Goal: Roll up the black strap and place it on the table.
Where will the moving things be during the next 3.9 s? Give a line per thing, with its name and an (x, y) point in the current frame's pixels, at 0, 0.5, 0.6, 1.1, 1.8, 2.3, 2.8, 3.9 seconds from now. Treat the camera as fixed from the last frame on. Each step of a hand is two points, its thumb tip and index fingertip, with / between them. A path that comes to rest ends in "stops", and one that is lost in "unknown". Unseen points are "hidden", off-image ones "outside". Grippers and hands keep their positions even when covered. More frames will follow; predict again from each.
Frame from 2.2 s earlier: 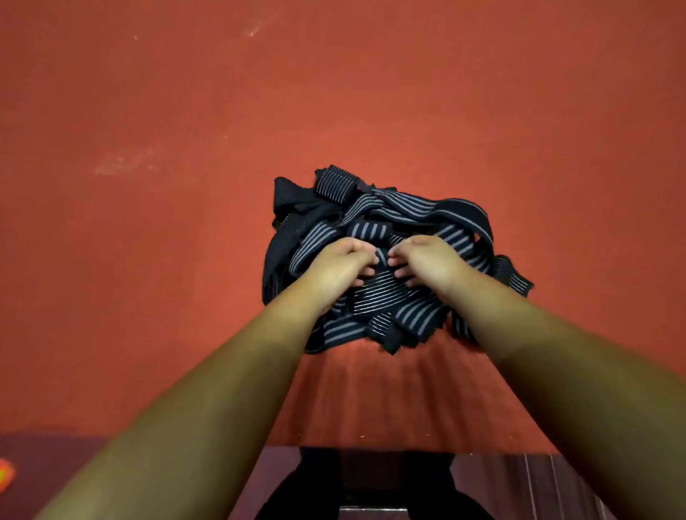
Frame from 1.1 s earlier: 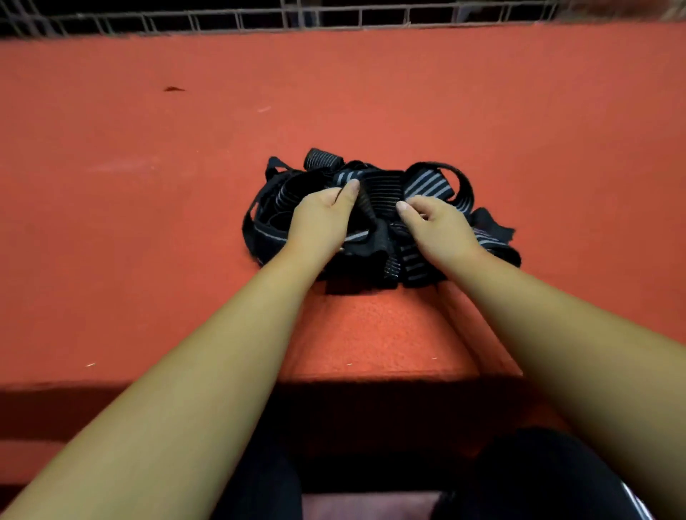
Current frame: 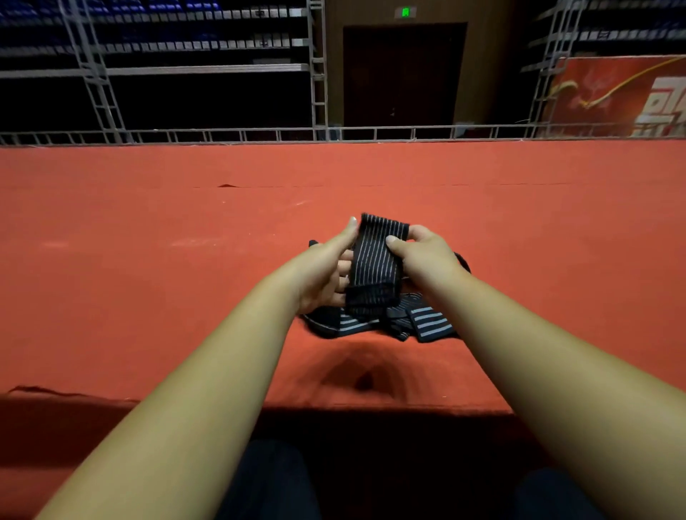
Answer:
black pinstriped strap: (376, 263) (402, 280) (404, 281) (394, 308) (457, 339) (433, 354) (432, 359) (392, 304)
left hand: (360, 226)/(375, 264) (378, 286)/(377, 275) (378, 282)/(379, 275) (385, 238)/(383, 233) (397, 321)/(389, 312) (395, 302)/(392, 284) (391, 307)/(388, 303) (364, 219)/(363, 224)
right hand: (388, 240)/(385, 239) (413, 255)/(418, 252) (419, 271)/(418, 266) (398, 224)/(383, 249) (447, 273)/(438, 277) (426, 305)/(418, 305) (428, 309)/(425, 317) (398, 256)/(378, 262)

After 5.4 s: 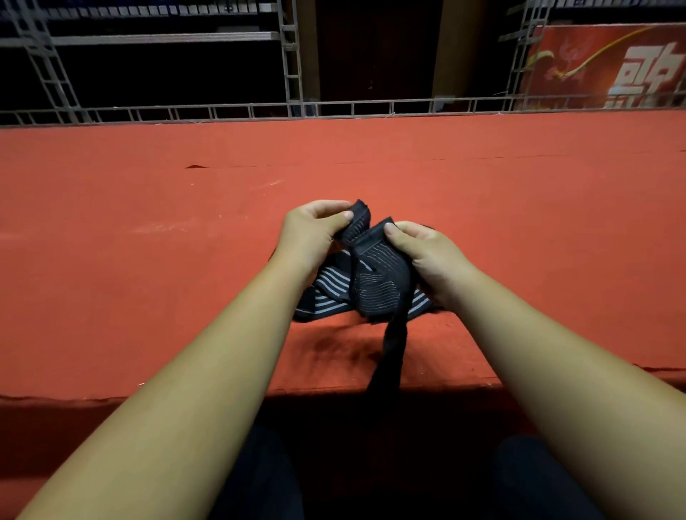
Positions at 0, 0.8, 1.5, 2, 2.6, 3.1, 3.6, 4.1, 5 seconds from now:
black pinstriped strap: (382, 279) (389, 282) (383, 250) (373, 241) (374, 266) (356, 318) (347, 337) stops
left hand: (349, 219)/(353, 211) (360, 191)/(365, 187) (357, 137)/(355, 139) (355, 98)/(372, 104) (343, 172)/(347, 185) (347, 259)/(348, 257) (338, 269)/(343, 266) (336, 273)/(340, 268) (342, 268)/(344, 268)
right hand: (384, 227)/(374, 237) (379, 188)/(369, 202) (397, 125)/(398, 150) (397, 87)/(377, 106) (381, 177)/(360, 175) (369, 262)/(360, 267) (360, 276)/(352, 276) (355, 267)/(345, 274) (361, 265)/(351, 268)

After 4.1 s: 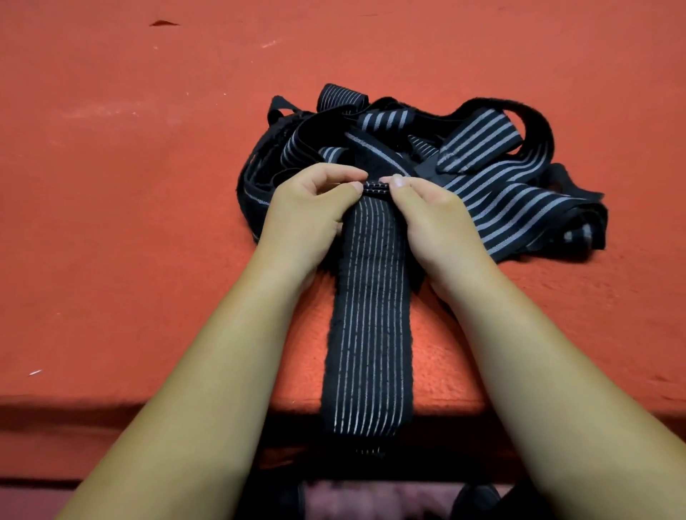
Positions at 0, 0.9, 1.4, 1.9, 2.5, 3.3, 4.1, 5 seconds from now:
black pinstriped strap: (371, 300) (375, 296) (376, 298) (375, 298) (378, 302) (383, 292) (387, 271) (393, 249)
left hand: (357, 189)/(365, 179) (369, 181)/(372, 180) (367, 192)/(376, 170) (366, 183)/(367, 179) (371, 166)/(378, 188) (368, 192)/(366, 169) (366, 174)/(383, 201) (375, 207)/(396, 189)
right hand: (393, 179)/(373, 191) (405, 175)/(386, 180) (418, 163)/(410, 214) (402, 177)/(394, 182) (404, 185)/(395, 172) (415, 176)/(392, 195) (420, 193)/(420, 155) (423, 194)/(421, 162)

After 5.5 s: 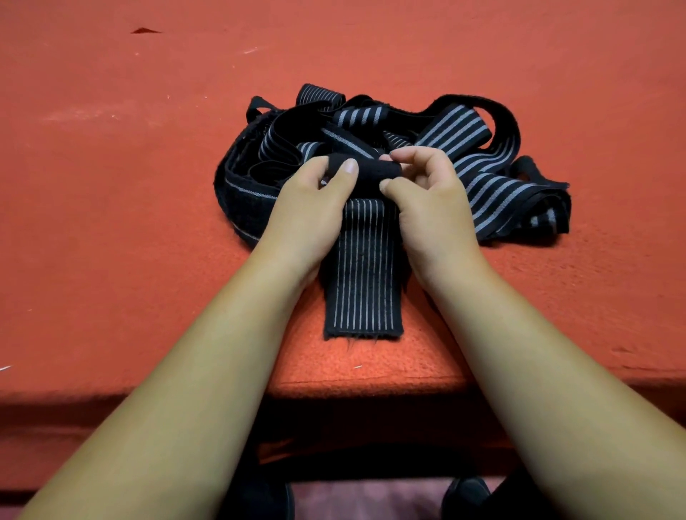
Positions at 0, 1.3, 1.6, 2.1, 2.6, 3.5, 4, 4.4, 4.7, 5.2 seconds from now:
black pinstriped strap: (366, 231) (382, 212) (382, 212) (366, 207) (370, 206) (379, 193) (386, 186) (423, 173) (513, 164) (652, 206)
left hand: (354, 164)/(365, 173) (377, 205)/(389, 188) (372, 193)/(386, 193) (358, 178)/(357, 149) (355, 163)/(369, 192) (373, 162)/(377, 165) (368, 174)/(375, 177) (410, 193)/(400, 162) (505, 176)/(487, 145) (652, 208)/(637, 202)
right hand: (388, 190)/(389, 160) (400, 189)/(403, 144) (401, 193)/(400, 151) (390, 161)/(380, 149) (386, 175)/(379, 150) (401, 159)/(386, 172) (406, 174)/(391, 161) (441, 168)/(436, 146) (538, 158)/(535, 131) outside/(666, 203)

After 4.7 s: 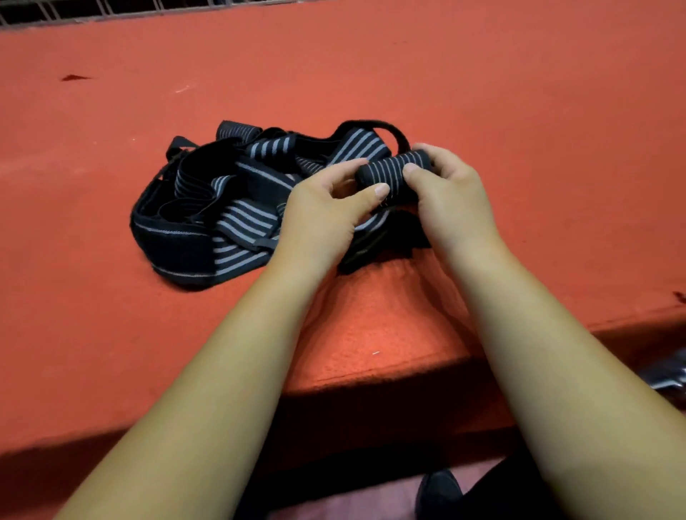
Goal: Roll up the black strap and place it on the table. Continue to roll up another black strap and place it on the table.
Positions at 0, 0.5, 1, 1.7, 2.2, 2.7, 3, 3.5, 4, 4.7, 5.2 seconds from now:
black pinstriped strap: (393, 177) (520, 198) (520, 214) (531, 214) stops
black pinstriped strap: hidden (308, 219) (308, 219) (308, 219) (312, 216) (297, 213) (285, 185) (344, 183) (373, 172) (387, 192) (383, 187)
left hand: (381, 190)/(367, 163) (514, 201)/(505, 196) (522, 217)/(505, 215) (417, 202)/(431, 208) (315, 229)/(290, 193) (305, 230)/(284, 213) (280, 183)/(287, 188) (313, 231)/(319, 173) (337, 214)/(327, 195) (303, 205)/(276, 150) (341, 224)/(334, 211)
right hand: (408, 170)/(405, 148) (548, 192)/(528, 195) (540, 203)/(530, 201) (462, 171)/(453, 164) (365, 165)/(354, 162) (318, 207)/(318, 195) (295, 242)/(300, 201) (343, 170)/(332, 170) (379, 163)/(366, 161) (390, 160)/(378, 156) (384, 161)/(357, 147)

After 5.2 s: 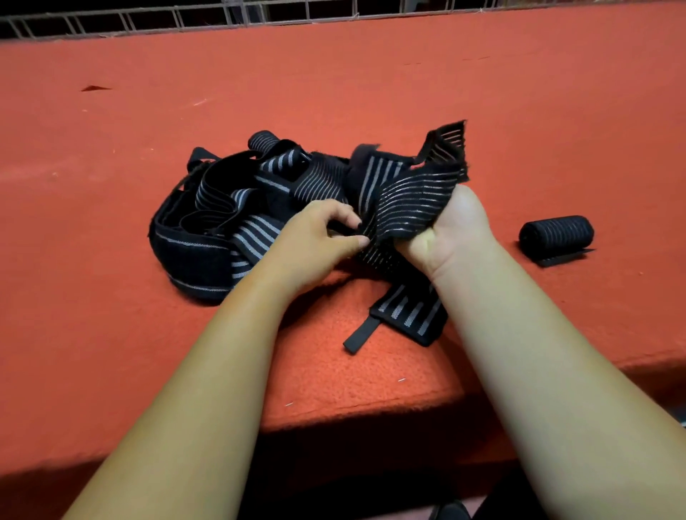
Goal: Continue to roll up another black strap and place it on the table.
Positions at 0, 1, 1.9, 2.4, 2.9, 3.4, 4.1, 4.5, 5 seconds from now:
black pinstriped strap: (407, 206) (364, 212) (351, 227) (333, 244) (328, 236) (309, 259) (255, 227) (247, 247) (257, 242)
left hand: (362, 242)/(356, 229) (322, 191)/(301, 180) (316, 230)/(314, 234) (304, 210)/(303, 208) (274, 214)/(276, 203) (271, 221)/(263, 202) (168, 170)/(189, 191) (211, 160)/(221, 168) (231, 160)/(245, 170)
right hand: (409, 180)/(382, 164) (387, 214)/(410, 183) (353, 196)/(356, 192) (362, 224)/(364, 220) (342, 190)/(336, 188) (298, 231)/(288, 228) (275, 198)/(267, 194) (253, 185)/(254, 193) (261, 180)/(260, 197)

